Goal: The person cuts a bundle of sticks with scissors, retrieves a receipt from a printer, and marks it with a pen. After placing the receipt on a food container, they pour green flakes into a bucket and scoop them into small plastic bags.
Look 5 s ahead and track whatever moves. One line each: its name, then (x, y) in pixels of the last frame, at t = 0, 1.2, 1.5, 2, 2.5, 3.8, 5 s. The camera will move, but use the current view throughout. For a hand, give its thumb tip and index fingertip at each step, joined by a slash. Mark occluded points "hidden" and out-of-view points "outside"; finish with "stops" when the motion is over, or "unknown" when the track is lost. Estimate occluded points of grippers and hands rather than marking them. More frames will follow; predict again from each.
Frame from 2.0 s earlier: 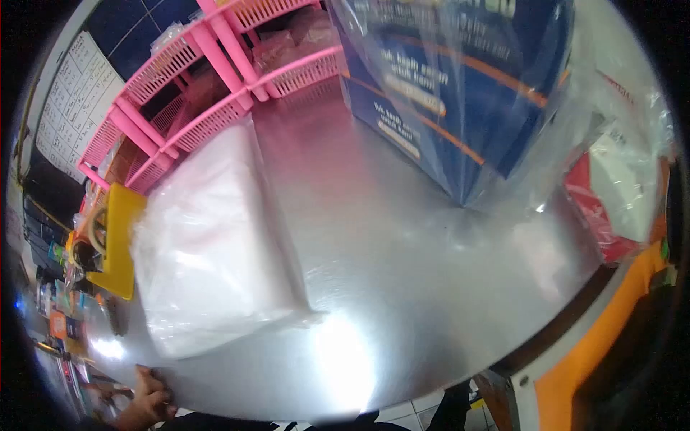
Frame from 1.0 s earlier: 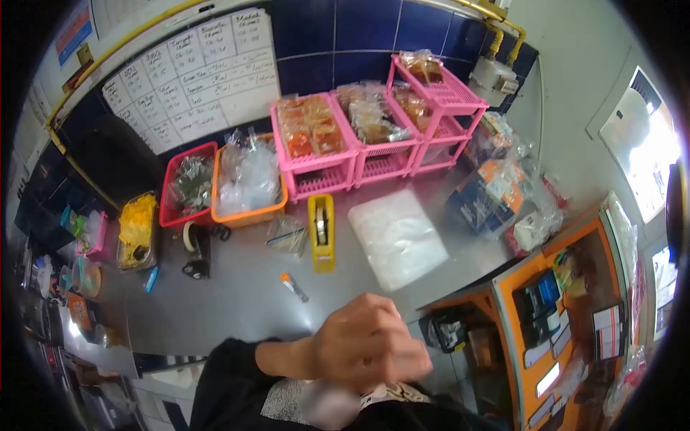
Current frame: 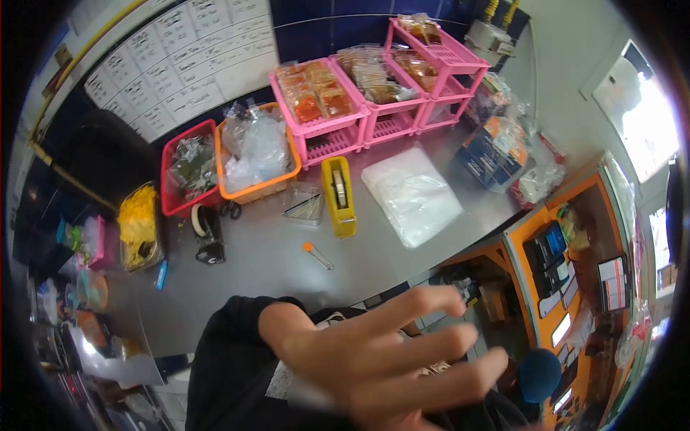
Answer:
bundle of pale wooden sticks: hidden hidden hidden hidden hidden (507, 199) (234, 308)
left hand: (474, 370)/(528, 375) (426, 311)/(423, 325) (492, 252)/(490, 274) (542, 208)/(545, 209) (552, 199)/(554, 199) (511, 206)/(508, 199) (249, 306)/(235, 297)
right hand: (391, 292)/(384, 293) (436, 295)/(430, 290) (568, 257)/(569, 253) (578, 226)/(576, 226) (574, 229)/(575, 231) (516, 191)/(511, 189) (227, 228)/(221, 224)

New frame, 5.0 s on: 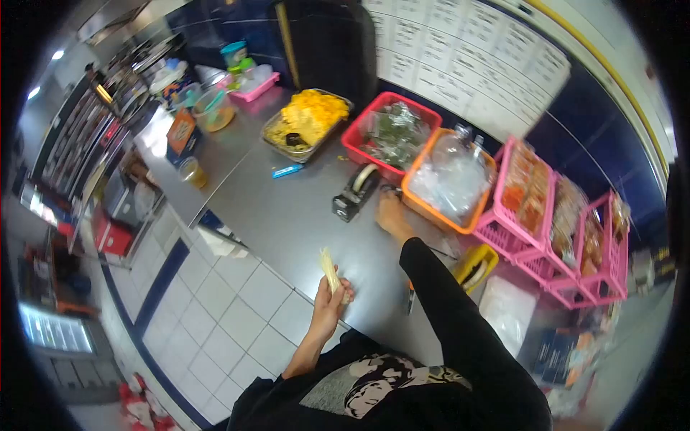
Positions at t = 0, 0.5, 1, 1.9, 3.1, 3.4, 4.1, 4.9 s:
bundle of pale wooden sticks: (329, 270) (312, 272) (362, 244) (436, 252) (447, 285) (412, 260) (440, 253) (464, 353)
black-handled scissors: (390, 191) (383, 249) (407, 278) (443, 333) (493, 308) (399, 322) (395, 298) (395, 298)
left hand: (342, 283)/(337, 264) (321, 286)/(319, 269) (373, 271)/(376, 246) (435, 286)/(445, 253) (435, 310)/(442, 294) (413, 285)/(423, 280) (436, 277)/(441, 263) (445, 374)/(471, 369)
right hand: (376, 205)/(374, 196) (378, 252)/(387, 240) (402, 284)/(407, 271) (448, 341)/(447, 328) (500, 325)/(488, 306) (400, 326)/(400, 321) (444, 272)/(440, 267) (520, 261)/(521, 265)

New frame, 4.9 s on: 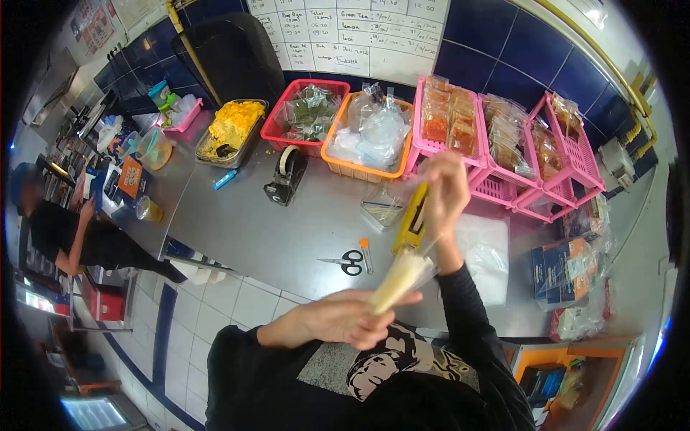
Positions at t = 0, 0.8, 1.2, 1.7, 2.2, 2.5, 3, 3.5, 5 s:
bundle of pale wooden sticks: (399, 280) (389, 209) (383, 206) stops
white printed receipt: hidden hidden hidden (535, 413) (535, 413) (533, 410) outside (449, 340) (395, 277)
left hand: (373, 304)/(416, 298) (381, 208)/(388, 194) (388, 191)/(389, 178) (440, 247)/(449, 240) (528, 384)/(535, 387) (512, 418)/(523, 418) (525, 416)/(532, 413) (451, 338)/(448, 323) (227, 334)/(224, 330)
right hand: (429, 168)/(429, 171) (499, 347)/(500, 346) (452, 370)/(454, 369) (463, 382)/(463, 382) (514, 408)/(511, 404) (545, 407)/(548, 409) outside (478, 347)/(490, 336) (330, 217)/(333, 204)

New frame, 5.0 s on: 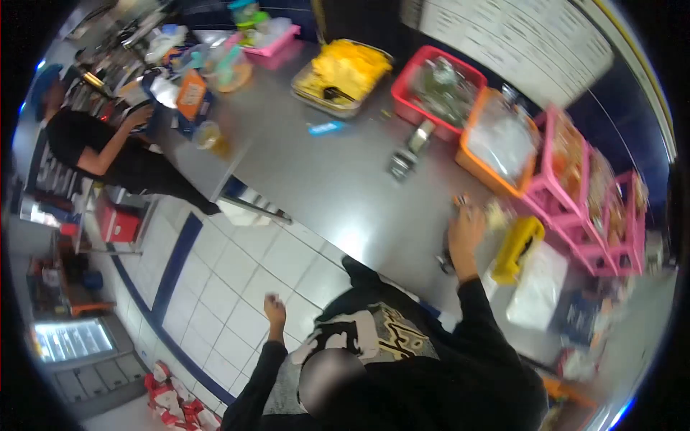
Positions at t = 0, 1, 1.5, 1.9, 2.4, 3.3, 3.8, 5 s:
white printed receipt: hidden hidden hidden hidden hidden (144, 85) (141, 83) (149, 167)
blue cardboard meal box with food: (192, 102) (192, 102) (192, 102) (192, 102) (192, 102) (188, 109) (194, 118) (194, 118)
left hand: (276, 298)/(275, 293) (218, 258)/(220, 259) (187, 318)/(191, 318) (169, 301)/(171, 304) (133, 283)/(134, 281) (187, 130)/(188, 119) (199, 141)/(201, 124) (177, 100)/(180, 97)
right hand: (454, 214)/(463, 202) (200, 197)/(200, 194) (153, 250)/(153, 249) (121, 249)/(120, 247) (156, 148)/(158, 144) (143, 96)/(147, 75) (137, 105)/(145, 70) (146, 187)/(152, 162)

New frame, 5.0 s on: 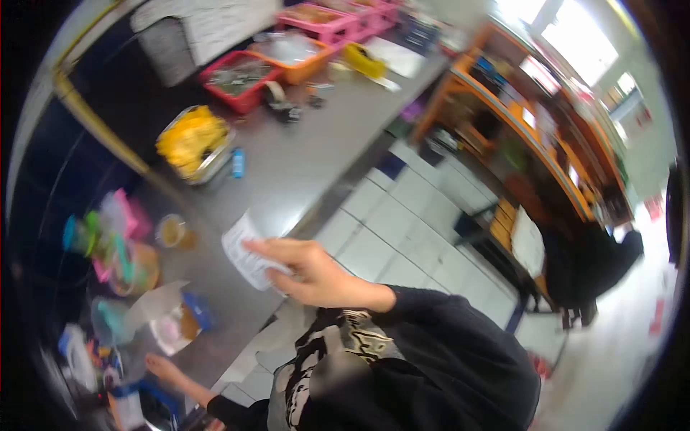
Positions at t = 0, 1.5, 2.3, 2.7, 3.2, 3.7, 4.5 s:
white printed receipt: (252, 251) (305, 61) (285, 49) (283, 63) (311, 45) (332, 30) (341, 25)
blue cardboard meal box with food: (178, 321) (246, 195) (269, 149) stops
left hand: (147, 351)/(145, 351) (223, 213)/(229, 222) (259, 81)/(245, 81) (286, 76)/(275, 63) (323, 51)/(306, 40) (344, 34)/(327, 27) (353, 31)/(333, 22)
right hand: (278, 273)/(250, 236) (320, 71)/(304, 45) (304, 54)/(281, 38) (309, 66)/(288, 50) (385, 25)/(384, 25) (373, 21)/(371, 21) (398, 22)/(395, 24)

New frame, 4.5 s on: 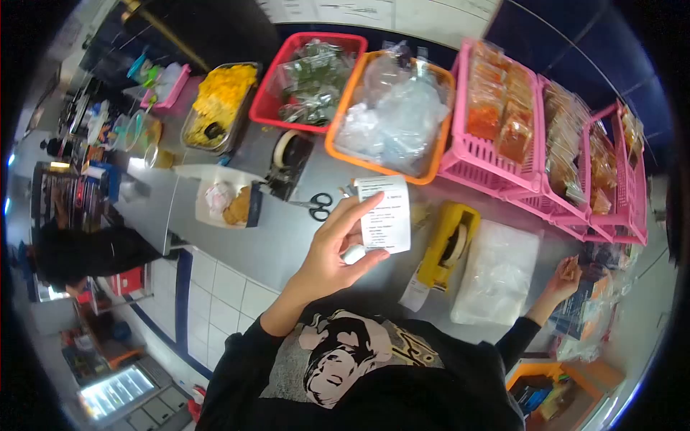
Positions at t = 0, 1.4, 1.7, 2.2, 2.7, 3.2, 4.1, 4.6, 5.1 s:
white printed receipt: (384, 215) (235, 245) (235, 256) (224, 233) (235, 245) stops
blue highlighter pen: hidden hidden (197, 178) (223, 212) (258, 254) (257, 251) (248, 252) (256, 255) (255, 257)
clear plastic spoon: (571, 262) (216, 212) stops
left hand: (384, 252)/(383, 193) (238, 247)/(238, 232) (236, 251)/(237, 233) (227, 253)/(220, 225) (236, 252)/(231, 227) stops
right hand: (579, 266)/(577, 259) (241, 219)/(240, 210) (189, 189)/(185, 182) (158, 205)/(158, 201) (259, 253)/(269, 251) (256, 248)/(262, 245) (243, 248)/(250, 247) (250, 248)/(257, 248) (248, 250)/(254, 251)

